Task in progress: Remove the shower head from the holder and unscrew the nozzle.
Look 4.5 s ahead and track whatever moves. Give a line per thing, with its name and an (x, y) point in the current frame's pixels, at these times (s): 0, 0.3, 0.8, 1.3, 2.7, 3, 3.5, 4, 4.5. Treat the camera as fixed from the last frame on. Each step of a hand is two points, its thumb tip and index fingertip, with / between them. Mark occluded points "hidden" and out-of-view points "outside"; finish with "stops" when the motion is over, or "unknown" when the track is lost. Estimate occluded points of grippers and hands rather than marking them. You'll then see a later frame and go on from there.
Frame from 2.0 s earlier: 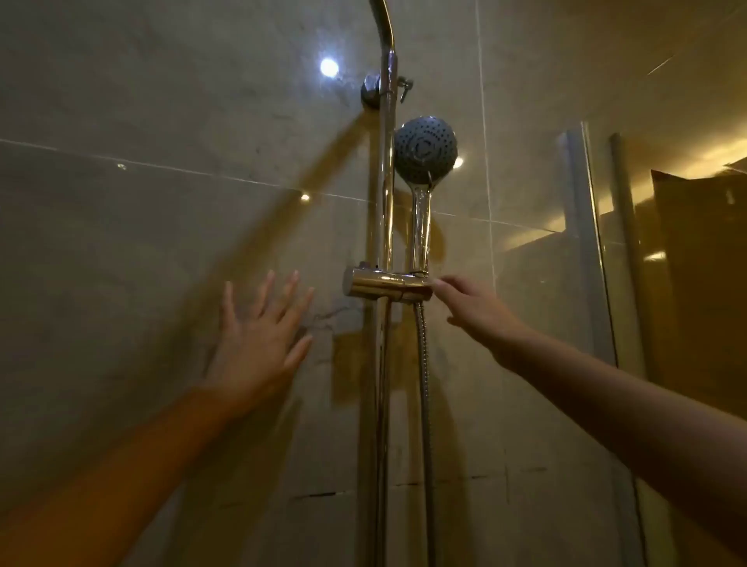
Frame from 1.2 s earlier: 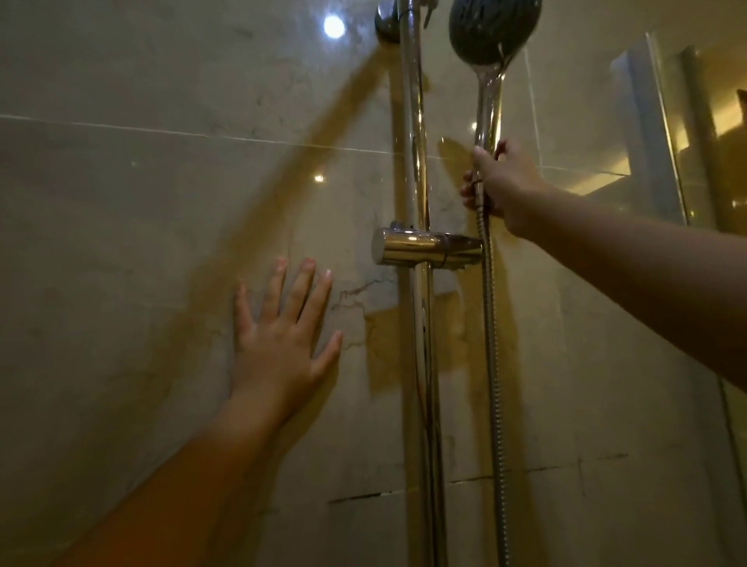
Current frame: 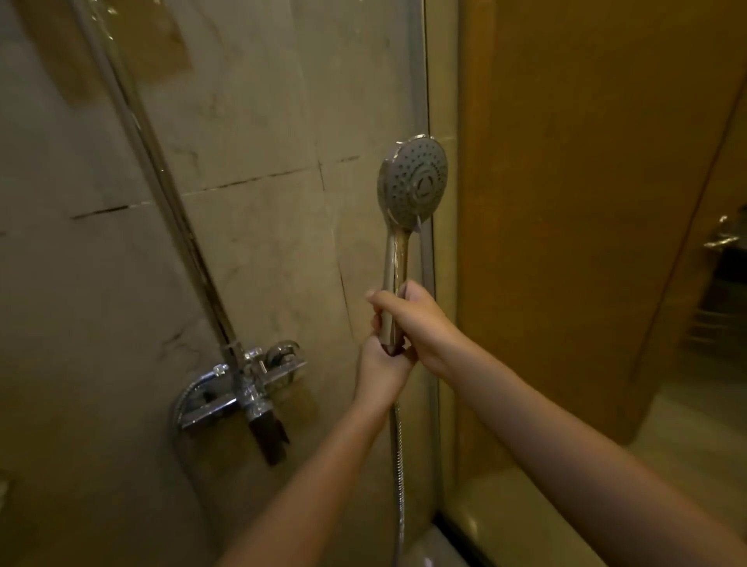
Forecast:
chrome handheld shower head: (400, 230) (440, 257) (454, 253) (457, 256) (474, 258) (447, 259) (452, 246) (481, 232) (494, 238)
flexible metal shower hose: (399, 491) (420, 549) (434, 542) (442, 553) (439, 558) (447, 562) (454, 560) (461, 550) (448, 559)
left hand: (419, 340)/(415, 338) (441, 378)/(435, 375) (449, 384)/(449, 375) (458, 387)/(452, 382) (463, 394)/(457, 387) (469, 394)/(465, 389) (481, 381)/(475, 378) (491, 381)/(487, 372) (481, 379)/(468, 370)
right hand: (366, 294)/(378, 298) (386, 316)/(400, 322) (409, 310)/(427, 312) (414, 312)/(438, 289) (439, 296)/(444, 280) (419, 311)/(420, 287) (442, 294)/(433, 283) (483, 275)/(458, 271) (451, 301)/(464, 272)

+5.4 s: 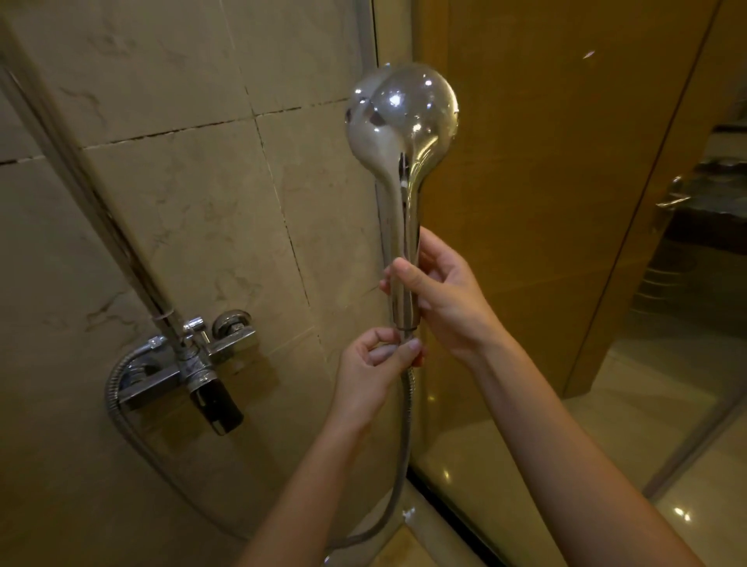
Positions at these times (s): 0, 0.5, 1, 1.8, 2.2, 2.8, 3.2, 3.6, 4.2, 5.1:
chrome handheld shower head: (404, 191) (423, 179) (434, 184) (397, 191) (390, 180) (400, 181) (402, 176) (403, 187) (401, 185) (316, 184)
flexible metal shower hose: (389, 512) (401, 518) (392, 520) (400, 523) (390, 519) (394, 522) (385, 522) (391, 527) (390, 532) (314, 357)
left hand: (418, 343)/(414, 337) (420, 342)/(418, 335) (420, 346)/(419, 339) (420, 355)/(421, 348) (414, 350)/(412, 341) (414, 355)/(414, 346) (412, 352)/(414, 342) (416, 357)/(416, 348) (413, 357)/(424, 349) (290, 192)/(280, 173)
right hand: (390, 264)/(390, 230) (401, 251)/(410, 213) (438, 231)/(412, 226) (392, 246)/(401, 209) (394, 247)/(405, 208) (387, 242)/(382, 214) (410, 228)/(390, 205) (386, 252)/(380, 220) (411, 226)/(391, 190) (277, 231)/(285, 220)

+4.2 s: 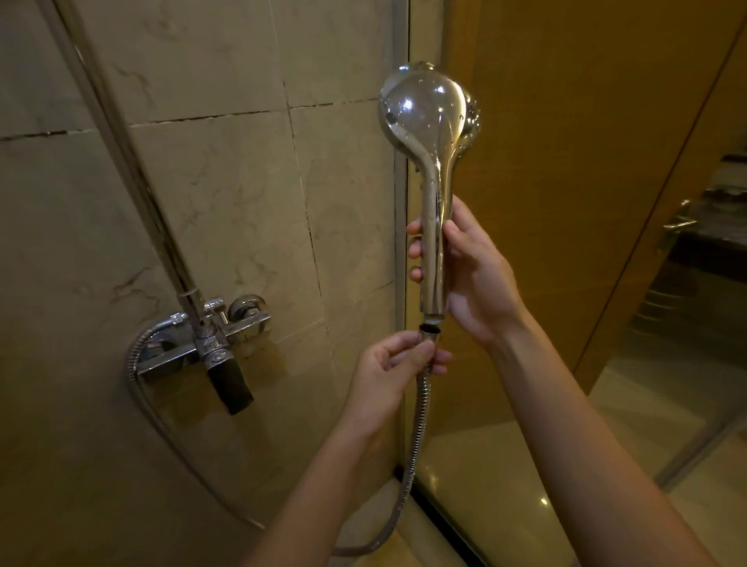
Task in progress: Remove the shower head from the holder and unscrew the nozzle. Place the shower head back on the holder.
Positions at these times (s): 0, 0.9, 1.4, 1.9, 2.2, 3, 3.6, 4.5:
chrome handheld shower head: (437, 181) (357, 174) outside outside outside outside outside outside
flexible metal shower hose: (396, 514) (334, 336) (251, 148) (140, 17) (109, 18) (96, 19) (90, 39) (169, 302)
left hand: (434, 346)/(442, 340) (331, 180)/(324, 161) outside outside outside outside outside (13, 55)/outside
right hand: (442, 220)/(425, 186) (317, 215)/(325, 205) outside outside outside outside outside (133, 15)/(130, 39)

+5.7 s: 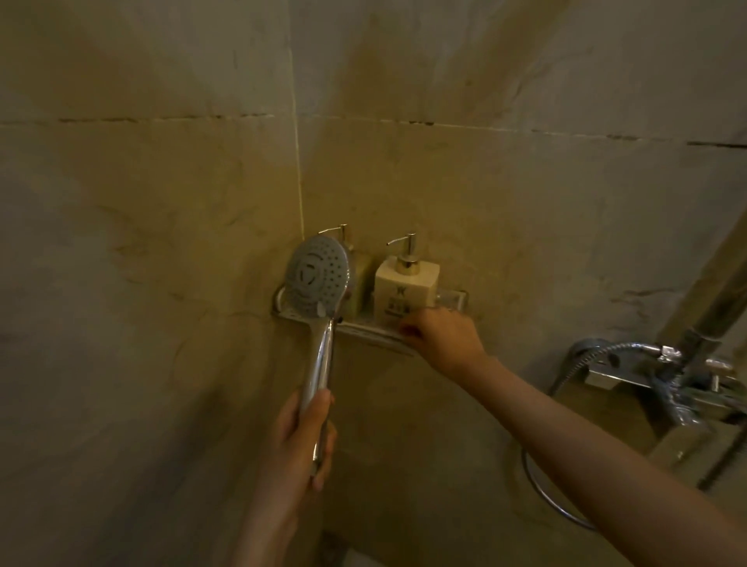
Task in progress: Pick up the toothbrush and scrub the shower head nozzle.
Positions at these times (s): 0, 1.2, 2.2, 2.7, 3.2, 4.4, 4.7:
chrome handheld shower head: (322, 327) outside outside outside outside outside outside
white toothbrush: (391, 334) outside outside outside outside outside outside
left hand: (327, 390)/(336, 408) outside outside outside outside outside outside
right hand: (402, 329)/(400, 323) outside outside outside outside outside outside

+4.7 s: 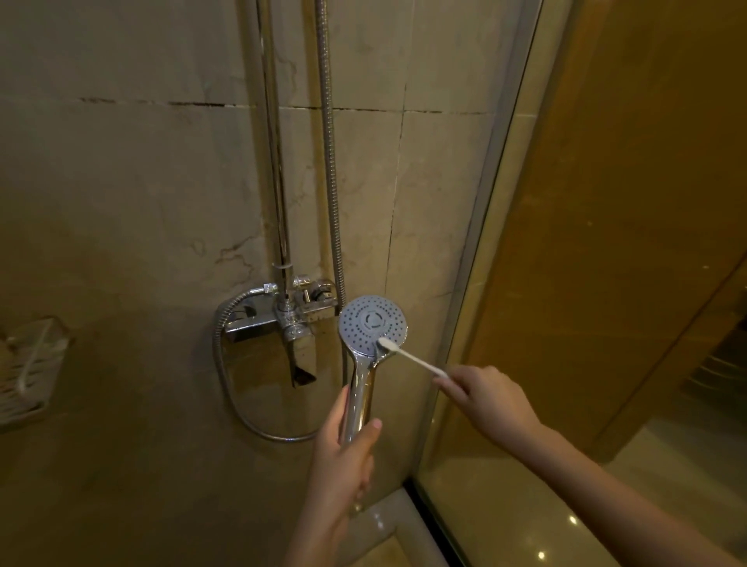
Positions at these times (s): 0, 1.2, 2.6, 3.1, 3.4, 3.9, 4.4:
chrome handheld shower head: (365, 366) (351, 361) (363, 366) (360, 369) (346, 365) (363, 379) (362, 377)
white toothbrush: (425, 365) (398, 332) (427, 320) (428, 325) stops
left hand: (380, 422)/(355, 376) (366, 422)/(337, 363) (375, 425)/(348, 371) (371, 429)/(349, 373) (362, 430)/(338, 379) (381, 450)/(350, 385) (378, 446)/(351, 385)
right hand: (434, 375)/(446, 394) (406, 340)/(423, 358) (435, 333)/(450, 350) (436, 339)/(454, 360) (428, 339)/(445, 363) (435, 342)/(451, 362) (430, 340)/(445, 360)

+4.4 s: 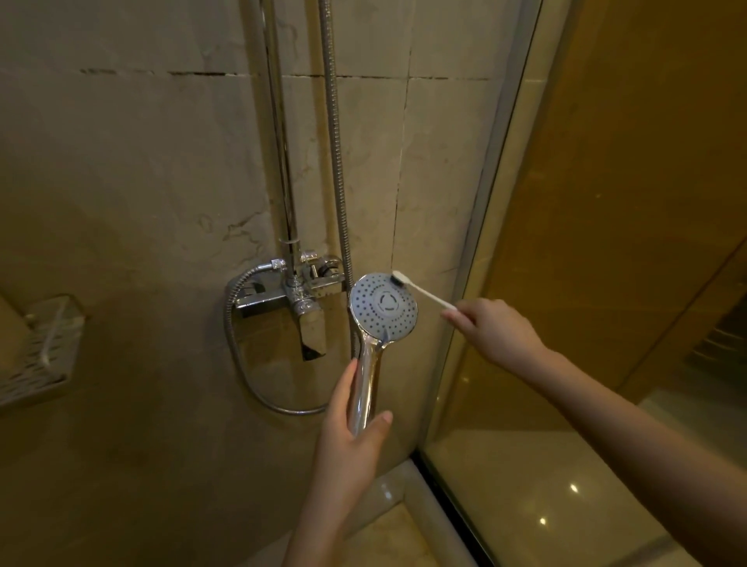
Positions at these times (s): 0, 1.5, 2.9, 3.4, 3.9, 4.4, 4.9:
chrome handheld shower head: (372, 347) (354, 343) (346, 337) (368, 325) (361, 331) (368, 333) (397, 332)
white toothbrush: (437, 299) (435, 316) (404, 309) (449, 256) (424, 285) (416, 297) (451, 303)
left hand: (390, 412)/(362, 354) (372, 404)/(345, 352) (368, 398)/(332, 342) (384, 391)/(353, 334) (379, 396)/(343, 337) (383, 402)/(349, 341) (411, 401)/(383, 335)
right hand: (438, 311)/(453, 331) (440, 332)/(455, 359) (414, 320)/(428, 345) (465, 266)/(456, 291) (434, 300)/(448, 328) (429, 310)/(446, 337) (465, 314)/(482, 344)

